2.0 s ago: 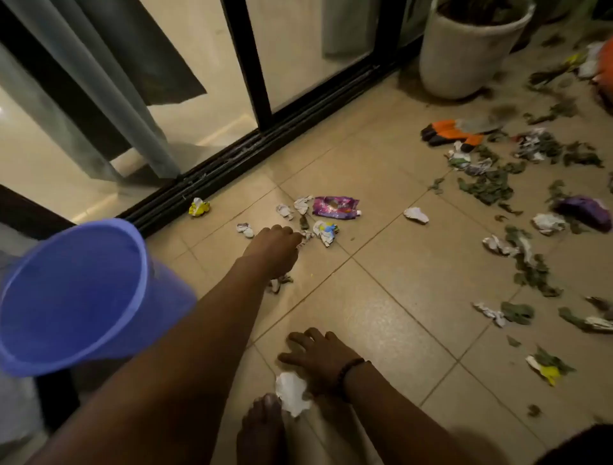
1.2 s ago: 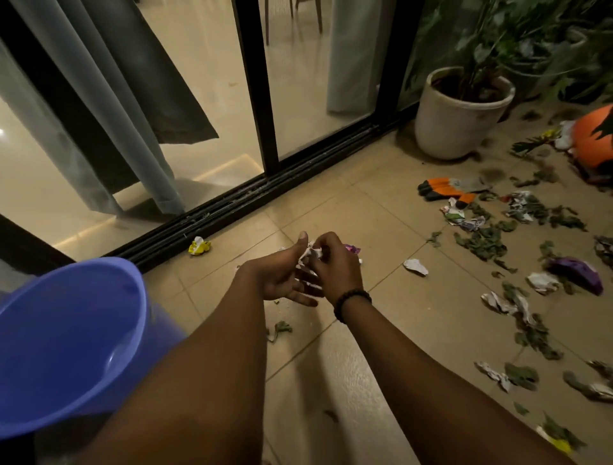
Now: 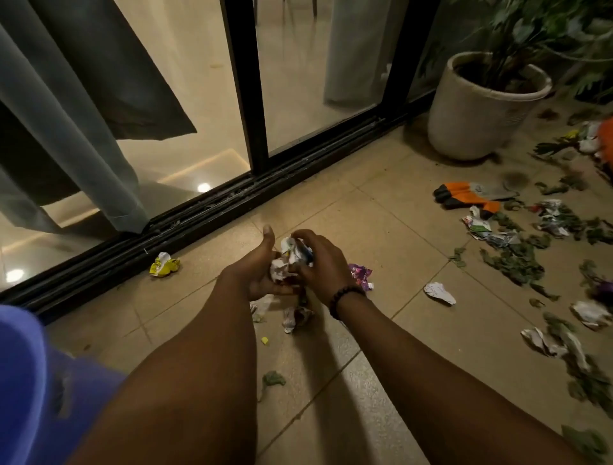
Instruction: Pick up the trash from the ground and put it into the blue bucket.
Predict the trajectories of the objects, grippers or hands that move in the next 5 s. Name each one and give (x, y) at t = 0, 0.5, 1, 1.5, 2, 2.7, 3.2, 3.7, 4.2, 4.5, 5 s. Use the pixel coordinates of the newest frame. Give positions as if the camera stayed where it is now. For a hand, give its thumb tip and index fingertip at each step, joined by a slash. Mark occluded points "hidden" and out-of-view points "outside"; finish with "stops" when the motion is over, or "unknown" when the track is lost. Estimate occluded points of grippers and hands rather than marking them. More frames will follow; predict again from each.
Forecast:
bunch of crumpled paper and wrappers: (289, 261) (236, 258) (224, 274) (244, 256) (198, 272) (117, 260) (120, 251) (205, 264) (273, 213) (308, 213) (366, 234)
pink drink pouch: (360, 277) (335, 273) (268, 263) (239, 225) (189, 239) (116, 259) (118, 248) hidden hidden hidden hidden
crumpled yellow wrapper: (164, 266) (164, 266) (164, 266) (164, 266) (164, 266) (164, 266) (170, 280) (243, 222) (278, 184) hidden hidden
blue and white wrapper: (299, 251) (239, 258) (226, 274) hidden hidden hidden hidden hidden hidden hidden hidden
left hand: (274, 230)/(301, 260) (235, 251)/(242, 238) (220, 246)/(232, 257) (233, 209)/(264, 231) (192, 257)/(196, 256) (128, 260)/(119, 250) (134, 252)/(128, 242) (193, 243)/(199, 239) (243, 167)/(290, 188) (309, 182)/(317, 194) (361, 217)/(367, 216)
right hand: (298, 263)/(294, 235) (345, 289)/(344, 276) (278, 280)/(275, 267) (243, 242)/(243, 226) (277, 318)/(277, 293) (191, 278)/(194, 276) (190, 288)/(171, 276) (244, 234)/(241, 220) (270, 201)/(270, 182) (317, 207)/(309, 199) (446, 297)/(427, 273)

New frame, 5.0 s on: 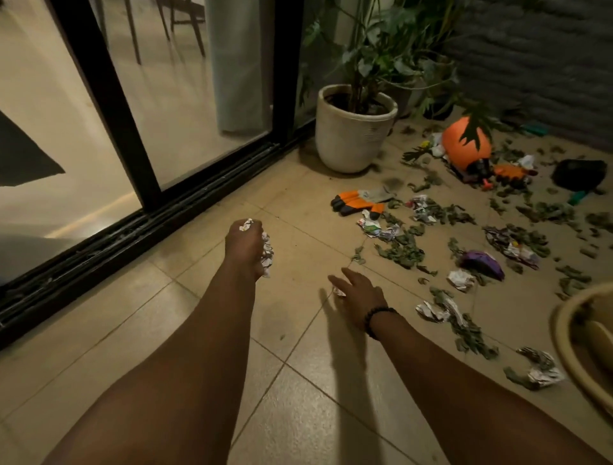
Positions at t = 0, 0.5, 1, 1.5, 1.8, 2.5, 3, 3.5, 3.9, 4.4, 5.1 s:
bunch of crumpled paper and wrappers: (262, 249) (322, 262) (389, 253) (400, 275) (410, 297) (451, 306) (528, 353) (528, 355) (541, 364) (537, 358) (508, 335)
white paper scrap: (339, 291) (355, 287) (406, 239) hidden hidden hidden hidden hidden hidden hidden hidden
twisted paper strip: hidden hidden hidden (441, 393) (441, 393) (486, 415) hidden hidden hidden hidden hidden
left hand: (257, 234)/(261, 232) (321, 246)/(318, 250) (406, 217)/(394, 226) (403, 258)/(405, 261) (413, 285)/(414, 284) (460, 295)/(457, 301) (535, 343)/(540, 346) (538, 345)/(542, 348) (552, 353)/(555, 357) (550, 350)/(553, 352) (520, 326)/(521, 326)
right hand: (351, 293)/(333, 275) (363, 289)/(360, 287) (411, 253)/(403, 248) (458, 403)/(482, 386) outside/(522, 454) (506, 433)/(501, 407) outside outside outside outside outside

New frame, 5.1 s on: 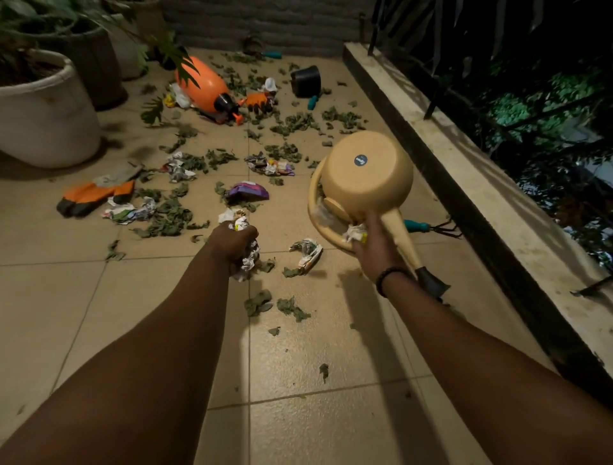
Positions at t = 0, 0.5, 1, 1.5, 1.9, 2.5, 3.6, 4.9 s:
bunch of crumpled paper and wrappers: (246, 249) (172, 264) (164, 275) (143, 276) (147, 265) (154, 218) (147, 179) (86, 185)
curled printed paper: (308, 254) (310, 262) (226, 291) hidden hidden hidden hidden hidden
left hand: (253, 236)/(249, 236) (179, 246)/(163, 253) (167, 257)/(160, 263) (147, 260)/(131, 260) (149, 242)/(150, 244) (129, 170)/(158, 186) (149, 128)/(156, 148) (82, 147)/(76, 164)
right hand: (357, 240)/(361, 212) (309, 256)/(315, 259) (230, 301)/(227, 286) (206, 269)/(209, 246) (171, 221)/(168, 228) (140, 184)/(169, 176) (158, 118)/(182, 140) (228, 216)/(227, 218)

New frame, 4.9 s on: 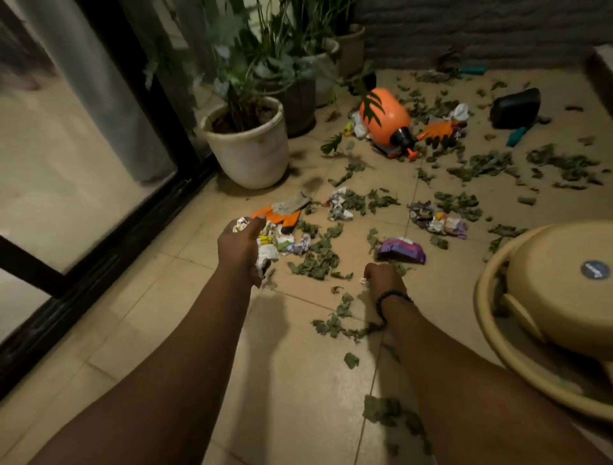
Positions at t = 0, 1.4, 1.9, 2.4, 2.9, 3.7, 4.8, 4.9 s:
bunch of crumpled paper and wrappers: (262, 246) (261, 201) (243, 201) (254, 201) (268, 177) (272, 166) (279, 185) (275, 188)
purple wrapper: (401, 251) hidden (313, 230) (281, 176) (265, 157) hidden (283, 172) (279, 177)
crumpled green and white paper: (290, 244) (290, 244) (280, 242) (288, 186) (269, 174) hidden hidden hidden
left hand: (267, 214)/(259, 227) (260, 177)/(259, 184) (246, 182)/(242, 186) (257, 182)/(255, 186) (273, 160)/(275, 162) (281, 145)/(282, 146) (278, 167)/(275, 167) (274, 171)/(270, 172)
right hand: (372, 280)/(371, 279) (309, 194)/(308, 202) (288, 250)/(285, 234) (300, 172)/(286, 176) (280, 161)/(274, 171) (270, 128)/(272, 139) (328, 193)/(333, 185) (331, 202)/(331, 199)

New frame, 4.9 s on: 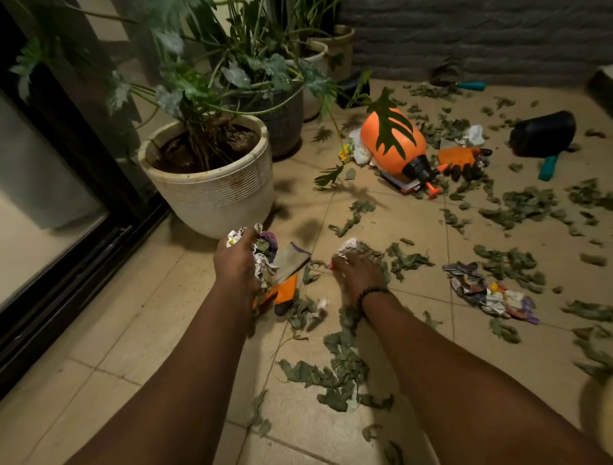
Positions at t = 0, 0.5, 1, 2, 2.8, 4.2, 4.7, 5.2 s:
bunch of crumpled paper and wrappers: (262, 256) (261, 267) (272, 264) (356, 224) (418, 184) (482, 122) hidden hidden
purple wrapper: (268, 243) (269, 251) (285, 245) (358, 214) hidden hidden hidden hidden
crumpled colorful printed paper: (490, 292) (490, 292) (490, 292) (483, 251) (427, 146) (499, 106) hidden hidden
left hand: (259, 230)/(253, 228) (265, 237)/(258, 238) (282, 229)/(274, 231) (357, 188)/(345, 205) (397, 157)/(388, 159) (407, 104)/(410, 132) unknown
right hand: (342, 267)/(339, 258) (336, 281)/(324, 281) (328, 300)/(317, 276) (482, 242)/(479, 247) (428, 134)/(416, 154) (468, 121)/(486, 90) unknown

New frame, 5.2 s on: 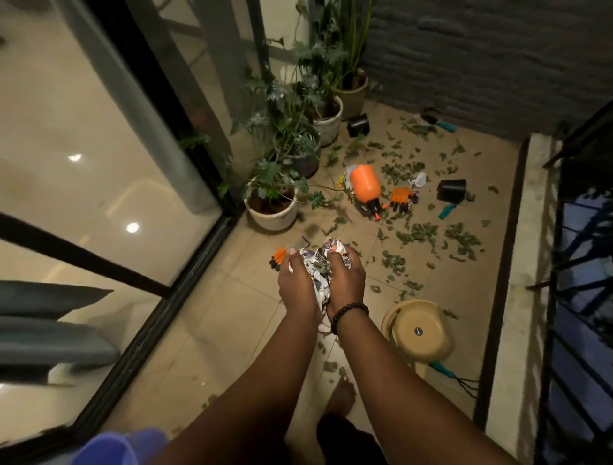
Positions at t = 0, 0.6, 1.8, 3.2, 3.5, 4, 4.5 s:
bunch of crumpled paper and wrappers: (320, 269) outside outside outside outside hidden hidden
crumpled colorful printed paper: (336, 250) (229, 406) hidden hidden hidden hidden hidden
left hand: (291, 249)/(303, 251) (180, 415)/(209, 401) outside outside outside/(178, 444) (275, 347)/(277, 337) (327, 216)/(325, 217)
right hand: (330, 253)/(337, 245) (212, 419)/(213, 408) outside outside outside/(262, 439) (331, 366)/(343, 340) (373, 247)/(384, 234)

